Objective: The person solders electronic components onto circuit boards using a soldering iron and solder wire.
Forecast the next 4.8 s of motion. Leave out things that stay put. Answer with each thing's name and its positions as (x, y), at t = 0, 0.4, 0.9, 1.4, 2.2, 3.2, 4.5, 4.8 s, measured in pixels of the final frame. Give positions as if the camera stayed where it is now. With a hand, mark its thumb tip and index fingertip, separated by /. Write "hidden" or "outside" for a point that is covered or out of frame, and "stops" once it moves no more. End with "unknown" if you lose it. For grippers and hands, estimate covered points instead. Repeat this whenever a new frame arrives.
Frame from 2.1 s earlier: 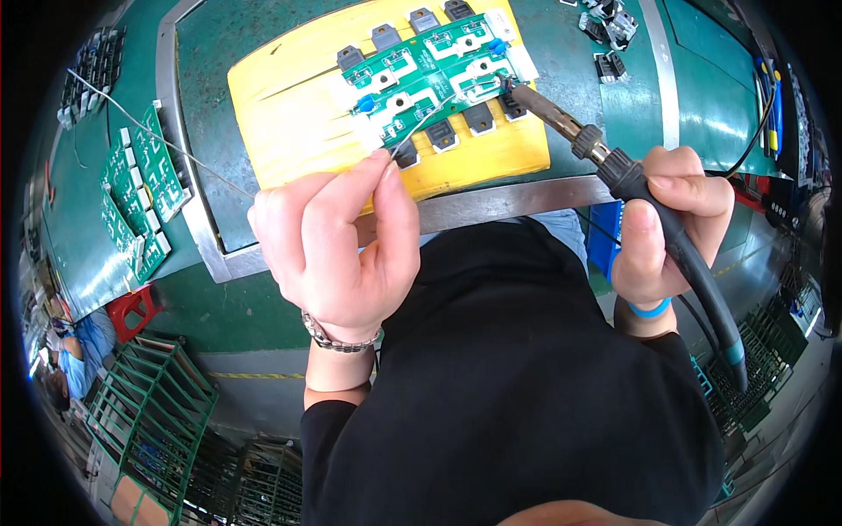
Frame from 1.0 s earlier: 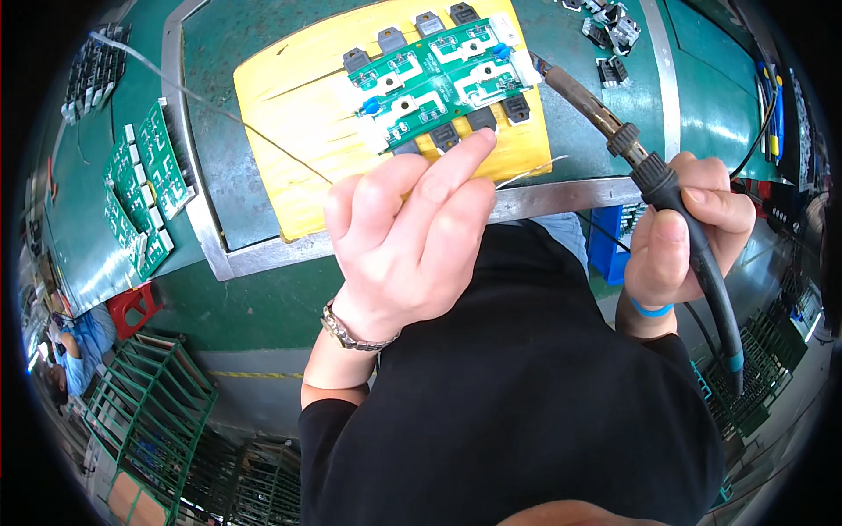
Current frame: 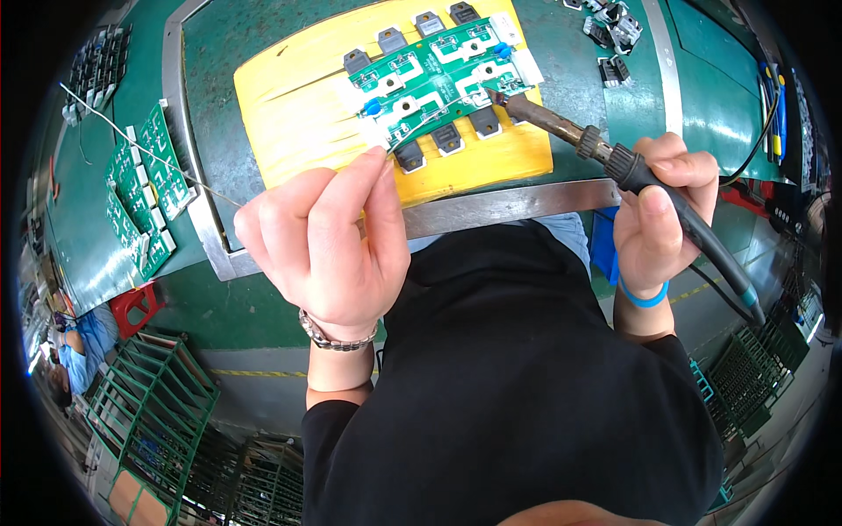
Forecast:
solder wire: (224, 197) (227, 194) (228, 192) (176, 128) (293, 152) (221, 177) (189, 162) (198, 184)
left hand: (380, 168)/(379, 154) (382, 166)/(380, 153) (371, 166)/(374, 151) (406, 189)/(420, 189) (459, 191)/(472, 186) (380, 152)/(383, 139) (374, 152)/(374, 139) (334, 185)/(323, 176)
right hand: (646, 198)/(661, 163) (644, 194)/(659, 159) (643, 195)/(658, 157) (643, 206)/(665, 172) (630, 199)/(655, 168) (630, 198)/(655, 167) (623, 200)/(649, 167) (646, 212)/(667, 172)

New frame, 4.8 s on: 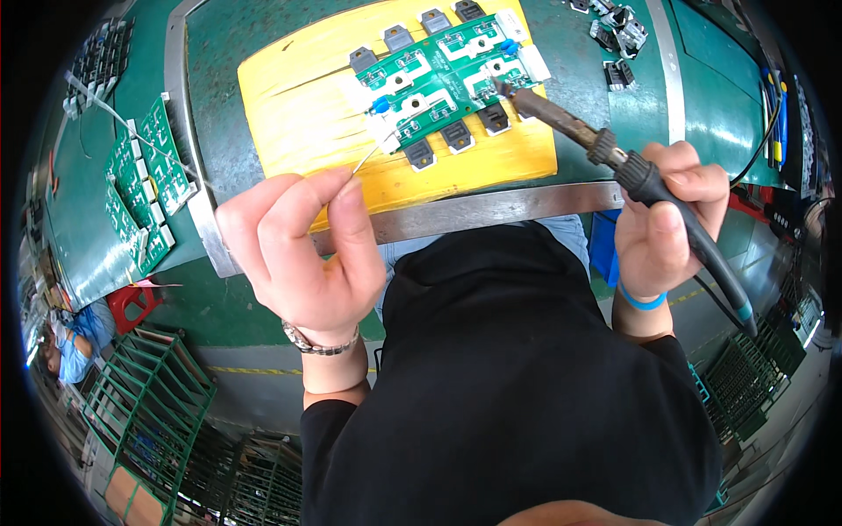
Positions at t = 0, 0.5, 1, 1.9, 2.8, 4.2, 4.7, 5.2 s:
black-handled soldering iron: (645, 183) (616, 181) (613, 181) (611, 180) (604, 182) (598, 182) (601, 191) (583, 187)
solder wire: (200, 179) (247, 169) (252, 149) (257, 140) (259, 137) (241, 140) (247, 165) (255, 164)
left hand: (338, 183)/(328, 173) (351, 178)/(348, 172) (370, 167)/(367, 161) (371, 164)/(373, 149) (375, 162)/(378, 150) (336, 171)/(328, 162) (333, 205)/(317, 202) (357, 185)/(352, 179)
right hand: (650, 215)/(671, 176) (622, 210)/(647, 172) (615, 208)/(644, 170) (617, 207)/(643, 169) (606, 209)/(635, 171) (597, 209)/(630, 169) (601, 227)/(635, 182) (580, 218)/(615, 173)

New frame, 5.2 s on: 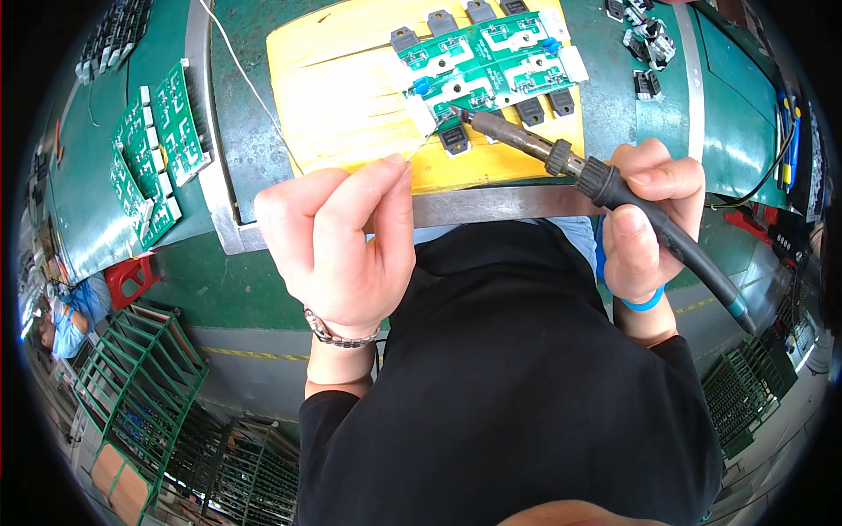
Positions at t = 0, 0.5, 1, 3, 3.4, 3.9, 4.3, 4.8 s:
black-handled soldering iron: (612, 189) (621, 195) (615, 195) (632, 201) (604, 196) (599, 193) (627, 192) (811, 198)
solder wire: (280, 134) (280, 142) (340, 126) (262, 89) (299, 131) (308, 112) (281, 127) (228, 50)
left hand: (384, 166)/(383, 159) (358, 182)/(362, 169) (441, 202)/(449, 191) (415, 200)/(424, 199) (408, 184)/(419, 173) (411, 169)/(429, 158) (390, 185)/(406, 177) (346, 172)/(347, 163)
right hand: (607, 218)/(643, 178) (616, 230)/(652, 190) (625, 235)/(646, 193) (623, 234)/(662, 193) (592, 226)/(635, 186) (586, 225)/(629, 186) (612, 229)/(654, 186) (769, 215)/(774, 180)

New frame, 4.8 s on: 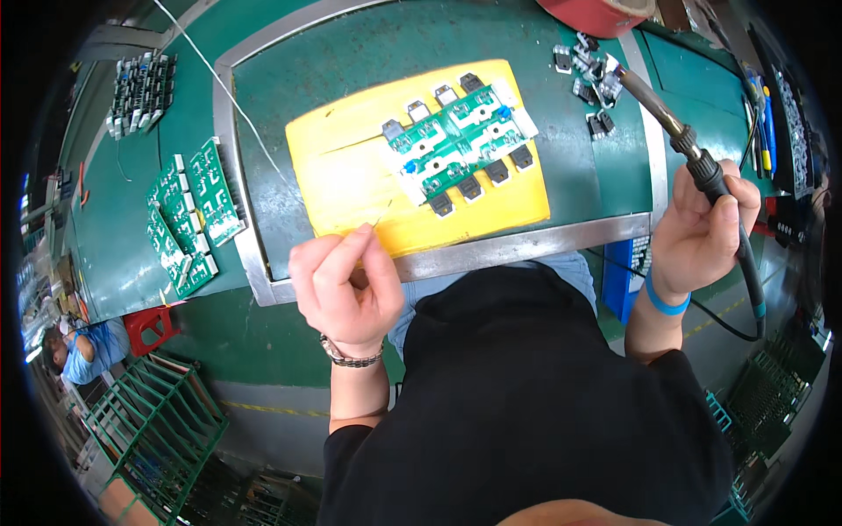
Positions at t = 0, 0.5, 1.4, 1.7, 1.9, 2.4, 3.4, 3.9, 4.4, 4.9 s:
black-handled soldering iron: (710, 179) (741, 159) (773, 99) (733, 78) (723, 74) stops
solder wire: (258, 137) (248, 118) (198, 67) (225, 71) (237, 77) (226, 135) stops
left hand: (358, 236)/(358, 230) (366, 225)/(364, 220) (362, 232)/(359, 228) (367, 223)/(364, 217) (360, 220)/(359, 212) (420, 200)/(384, 135) (401, 201)/(382, 132) (389, 189)/(392, 176) (390, 198)/(391, 181) (397, 195)/(385, 159)
right hand: (726, 208)/(726, 174) (745, 176)/(738, 152) (749, 105)/(732, 80) (730, 69)/(707, 52) (727, 76)/(702, 56) (545, 132)/(521, 64) (524, 174)/(519, 105) (528, 167)/(521, 112) (545, 158)/(528, 114) (553, 138)/(538, 109)

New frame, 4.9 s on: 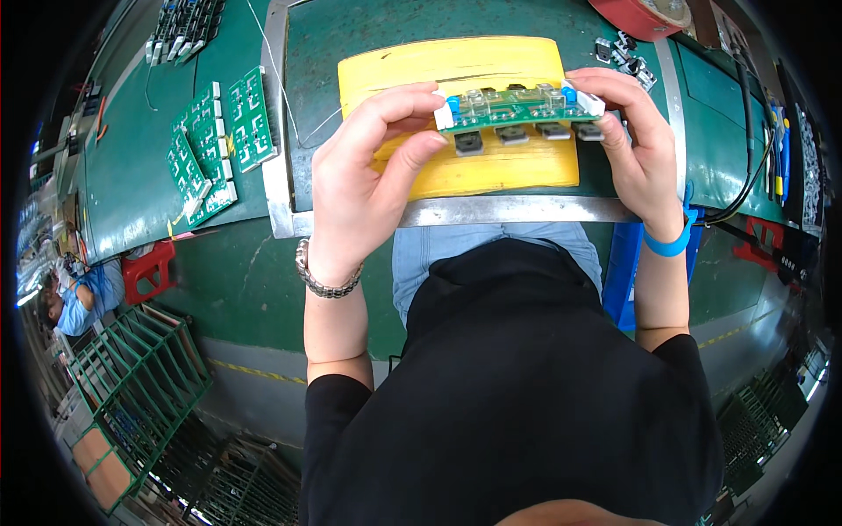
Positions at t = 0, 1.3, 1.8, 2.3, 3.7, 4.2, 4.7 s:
black-handled soldering iron: (746, 95) (746, 95) (753, 105) (770, 113) (548, 157) (550, 157) (685, 128)
solder wire: (275, 68) (275, 68) (275, 68) (275, 68) (364, 60) (356, 57) (323, 67)
left hand: (440, 139)/(436, 102) (457, 130)/(441, 115) (452, 140)/(430, 114) (341, 126)/(334, 97) (404, 98)/(408, 89) (404, 95)/(408, 85) (361, 106)/(365, 88)
right hand: (589, 113)/(578, 85) (757, 129)/(728, 94) (766, 128)/(746, 101) (773, 117)/(768, 122) (531, 200)/(566, 152) (531, 201)/(571, 151) (680, 164)/(718, 140)

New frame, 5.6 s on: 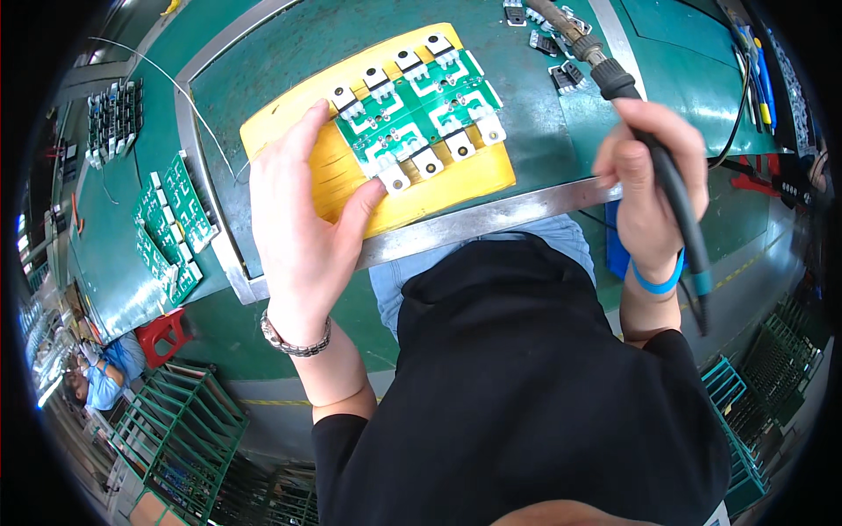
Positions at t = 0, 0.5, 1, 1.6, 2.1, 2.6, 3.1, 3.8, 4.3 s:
black-handled soldering iron: (625, 99) (551, 72) (586, 31) (645, 49) (595, 86) (613, 83) (640, 87) (529, 144) (548, 110)
green circuit board with eight transistors: (418, 114) (416, 107) (397, 128) (404, 120) (374, 139) (345, 128) (384, 111) (388, 109) (388, 121)
left hand: (365, 186)/(326, 109) (363, 176)/(334, 120) (339, 144)/(322, 119) (463, 152)/(351, 55) (426, 203)/(320, 80) (361, 187)/(306, 85) (424, 179)/(320, 104) (374, 150)/(292, 90) (371, 172)/(289, 95)
right hand: (605, 144)/(619, 104) (505, 131)/(518, 104) (552, 82)/(562, 29) (672, 80)/(652, 31) (625, 119)/(613, 63) (646, 115)/(626, 63) (672, 121)/(648, 66) (533, 160)/(549, 117) (571, 133)/(554, 76)

